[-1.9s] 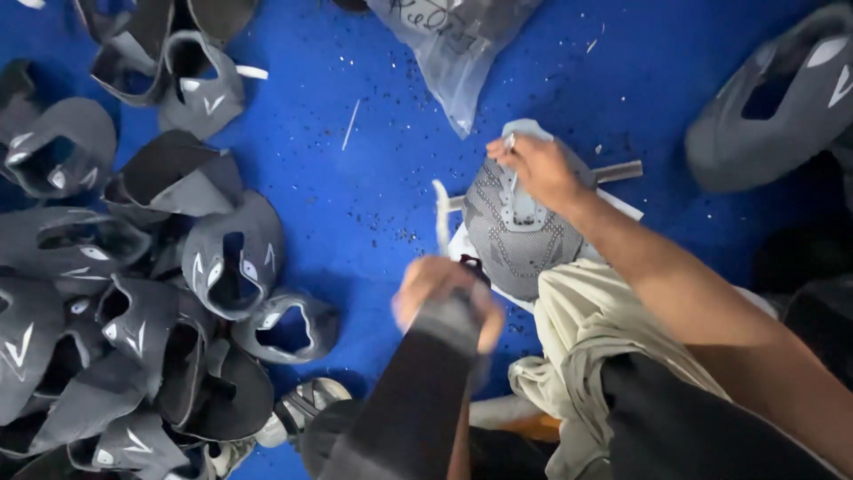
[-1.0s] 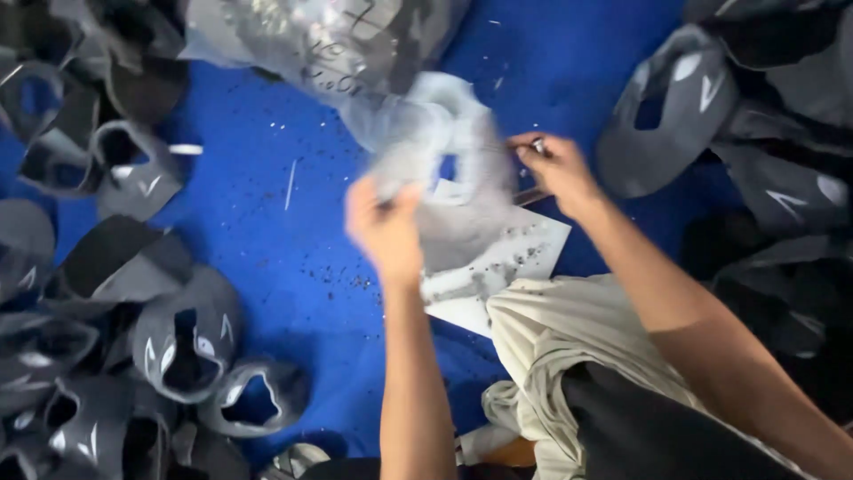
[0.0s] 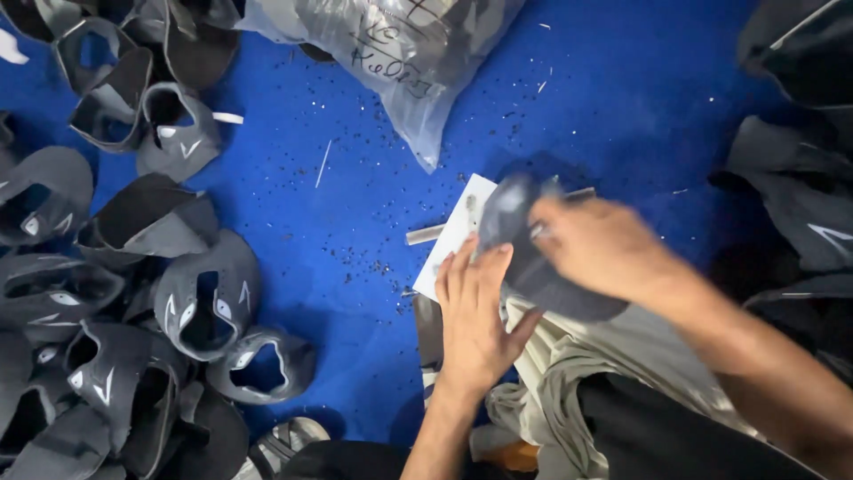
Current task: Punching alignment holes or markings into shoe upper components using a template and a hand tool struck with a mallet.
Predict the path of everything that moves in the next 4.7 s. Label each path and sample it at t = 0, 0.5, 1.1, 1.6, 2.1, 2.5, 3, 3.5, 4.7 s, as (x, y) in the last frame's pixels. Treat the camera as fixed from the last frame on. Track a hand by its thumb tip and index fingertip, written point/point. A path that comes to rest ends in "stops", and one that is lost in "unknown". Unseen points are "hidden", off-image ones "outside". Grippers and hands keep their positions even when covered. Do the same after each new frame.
flat metal striking bar with wrapped handle: (428, 340) (428, 340) (428, 340) (428, 340) (428, 340) (430, 325) (428, 368) (444, 343) (442, 280)
thin metal hole punch: (537, 231) hidden hidden (554, 203) (571, 204) (558, 187) (509, 206) (511, 229) (508, 173)
dark gray shoe upper with white logos: (540, 253) (473, 149) (489, 221) (498, 227) (505, 222) (493, 224) stops
left hand: (528, 314)/(501, 247) (445, 152)/(445, 129) (475, 284)/(494, 255) (483, 304)/(468, 269) (490, 232)/(461, 194) (481, 365)/(422, 334) (465, 428)/(426, 387) (494, 328)/(478, 326) (482, 332)/(458, 318)
right hand: (540, 240)/(537, 220) (500, 142)/(478, 110) (548, 257)/(514, 232) (555, 208)/(537, 194) (552, 212)/(565, 194) (548, 192)/(543, 183) (504, 208)/(499, 209) (506, 232)/(493, 226) (503, 173)/(495, 181)

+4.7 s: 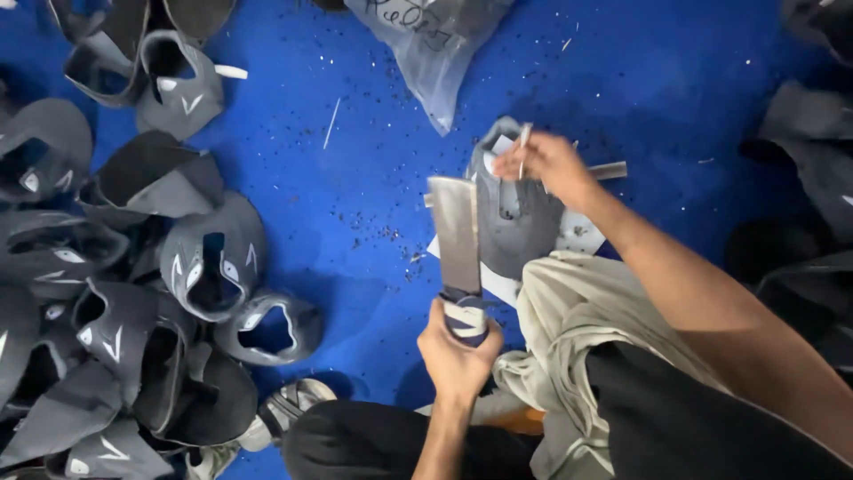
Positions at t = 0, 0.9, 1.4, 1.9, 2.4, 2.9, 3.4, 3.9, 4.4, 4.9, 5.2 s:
flat metal striking bar with wrapped handle: (458, 260) (398, 395) (332, 280) (433, 284) (367, 458) (393, 270) (436, 262) (464, 255) (466, 241) (395, 410) (459, 316)
thin metal hole punch: (522, 149) (514, 162) (516, 144) (546, 120) (490, 188) (491, 172) (497, 157) (499, 173) (492, 174) (489, 151) (555, 124)
left hand: (494, 314)/(469, 300) (489, 304)/(455, 297) (481, 306)/(434, 298) (482, 336)/(455, 324) (459, 411)/(392, 401) (473, 325)/(440, 318) (483, 319)/(455, 305) (492, 314)/(466, 302) (492, 295)/(464, 285) (480, 278)/(455, 281) (478, 376)/(450, 362)
right hand: (517, 150)/(508, 158) (514, 168)/(497, 166) (510, 145)/(506, 148) (540, 112)/(532, 116) (487, 195)/(478, 197) (484, 172)/(482, 178) (492, 159)/(487, 165) (491, 175)/(482, 177) (499, 184)/(489, 175) (493, 156)/(483, 158) (541, 138)/(538, 138)

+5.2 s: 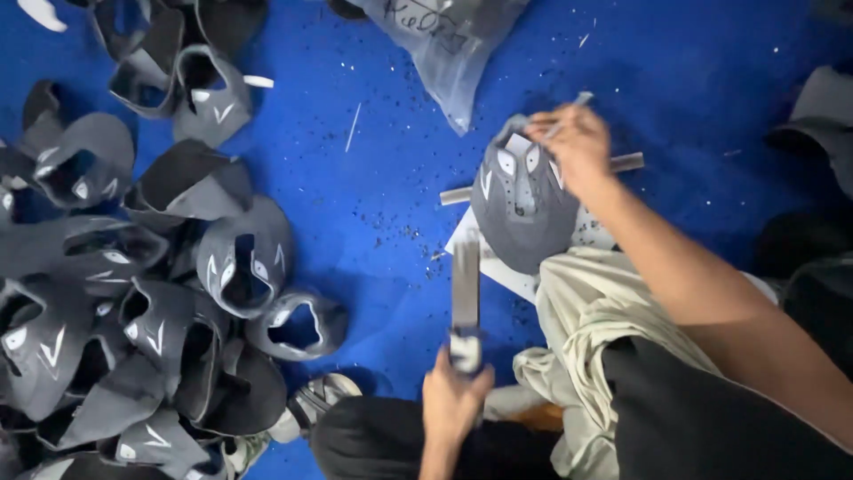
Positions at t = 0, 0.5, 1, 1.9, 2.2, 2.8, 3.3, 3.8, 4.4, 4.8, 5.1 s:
flat metal striking bar with wrapped handle: (465, 307) (516, 356) (516, 356) (516, 356) (516, 356) (490, 338) (381, 386) (472, 270) (460, 252) (494, 230) (419, 230)
thin metal hole punch: (566, 117) (698, 156) (818, 160) hidden hidden (531, 183) (526, 200) (530, 177) (538, 149) (533, 151) (530, 152)
dark gray shoe upper with white logos: (525, 197) (528, 169) hidden hidden hidden hidden hidden hidden hidden hidden hidden
dark gray shoe upper with white logos: (818, 127) (818, 127) (792, 126) (540, 197) (520, 198) stops
left hand: (490, 369)/(464, 356) (510, 165)/(484, 154) (429, 276)/(434, 260) (484, 227)/(508, 206) (507, 290)/(523, 248) (495, 396)/(457, 367) (502, 351)/(447, 321) (510, 329)/(489, 318) (502, 310)/(478, 301) (519, 286)/(491, 274) (500, 298)/(466, 286)
right hand: (553, 132)/(550, 132) (676, 158)/(671, 151) (787, 163)/(809, 155) (584, 179)/(540, 154) (578, 257)/(544, 218) (525, 187)/(520, 189) (525, 204)/(521, 210) (527, 170)/(521, 178) (526, 158)/(516, 165) (528, 189)/(511, 183) (523, 151)/(516, 156)

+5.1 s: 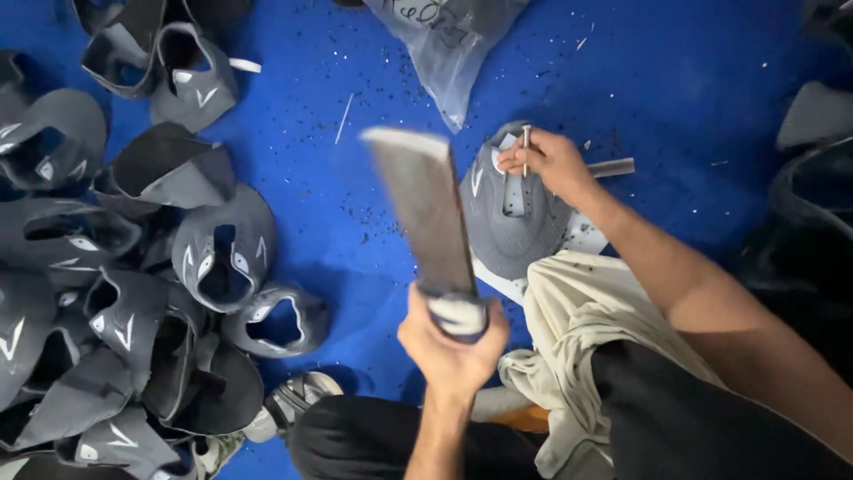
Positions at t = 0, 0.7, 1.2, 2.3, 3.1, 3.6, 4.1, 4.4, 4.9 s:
flat metal striking bar with wrapped handle: (433, 233) (412, 385) (442, 280) (458, 259) (410, 398) (293, 479) (469, 361) (473, 347) (473, 347)
thin metal hole punch: (525, 149) (525, 135) (496, 173) (500, 187) (502, 150) (505, 130) (623, 123) (707, 144) (814, 109)
dark gray shoe upper with white logos: (516, 203) (516, 203) (516, 203) (516, 203) (516, 203) (516, 203) (516, 203) (517, 195) (77, 171)
dark gray shoe upper with white logos: (816, 117) (816, 117) (816, 117) (816, 117) (816, 117) (816, 117) (816, 117) (816, 117) (819, 141)
left hand: (494, 299)/(459, 286) (508, 273)/(481, 267) (487, 331)/(462, 323) (488, 308)/(463, 296) (492, 305)/(453, 294) (472, 312)/(388, 293) (466, 398)/(431, 385) (485, 208)/(444, 199) (380, 313)/(383, 311)
right hand: (518, 148)/(511, 153) (516, 147)/(512, 149) (493, 173)/(489, 177) (495, 182)/(488, 178) (494, 158)/(488, 158) (497, 130)/(495, 138) (625, 108)/(608, 113) (692, 144)/(681, 133) (792, 131)/(822, 90)

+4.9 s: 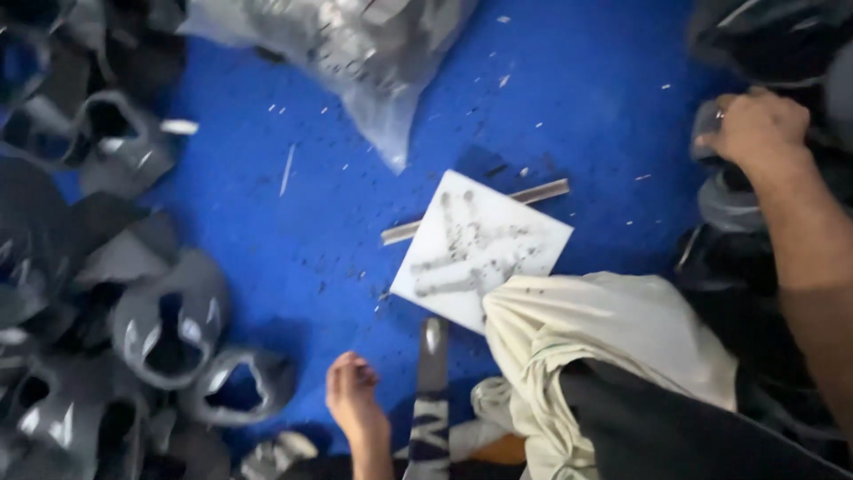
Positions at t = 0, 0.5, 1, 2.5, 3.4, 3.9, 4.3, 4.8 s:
flat metal striking bar with wrapped handle: (431, 393) (431, 393) (431, 393) (438, 371) (453, 295) (376, 457) (394, 286) (432, 279)
thin metal hole punch: (720, 116) (711, 124) (566, 225) (486, 209) (486, 211) (478, 206) (472, 192) (482, 171)
dark gray shoe upper with white logos: (726, 147) (662, 133) (426, 281) (463, 240) stops
left hand: (345, 357)/(349, 354) (474, 360)/(475, 352) (403, 287)/(404, 272) (471, 413)/(421, 362) (478, 348)/(451, 334) (462, 355)/(429, 353) (458, 341)/(428, 336) (473, 330)/(446, 326)
right hand: (705, 137)/(724, 99) (678, 131)/(707, 113) (553, 217)/(531, 203) (481, 214)/(473, 212) (484, 219)/(474, 216) (474, 214)/(464, 217) (468, 186)/(460, 190) (473, 172)/(467, 177)

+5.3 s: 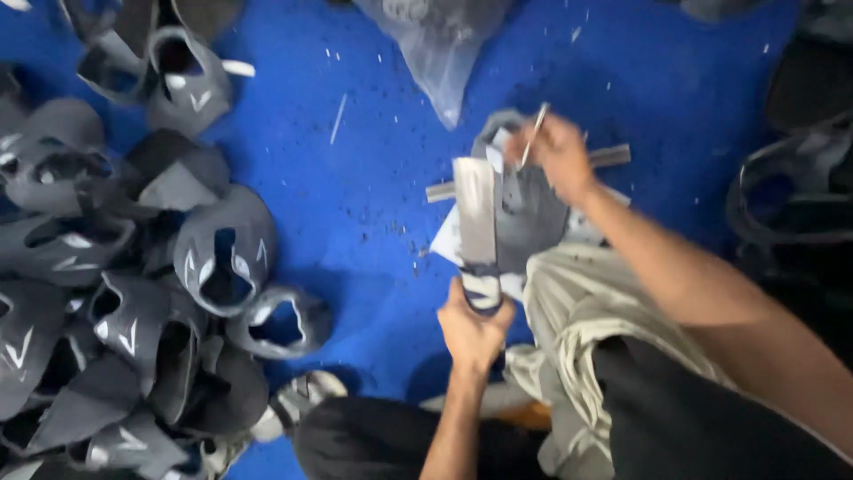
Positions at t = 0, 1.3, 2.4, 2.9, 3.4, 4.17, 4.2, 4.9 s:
flat metal striking bar with wrapped handle: (477, 233) (477, 248) (478, 241) (475, 226) (373, 415) (428, 390) (430, 390) (452, 380)
thin metal hole punch: (533, 135) hidden hidden hidden (498, 134) outside outside (563, 232)
dark gray shoe upper with white logos: (522, 197) (522, 197) (522, 197) (522, 197) (522, 197) (504, 191) (509, 185) hidden
dark gray shoe upper with white logos: (724, 8) (724, 8) (724, 8) (724, 8) (724, 8) outside outside (482, 256)
left hand: (506, 294)/(482, 281) (494, 303)/(467, 293) (495, 296)/(470, 282) (492, 283)/(465, 276) (473, 298)/(426, 292) (484, 178)/(457, 169) (488, 159)/(467, 148) (455, 252)/(449, 239)
right hand: (523, 132)/(514, 137) (499, 203)/(486, 196) (494, 195)/(486, 188) (495, 180)/(484, 173) (488, 143)/(485, 144) outside outside (550, 243)/(556, 218)

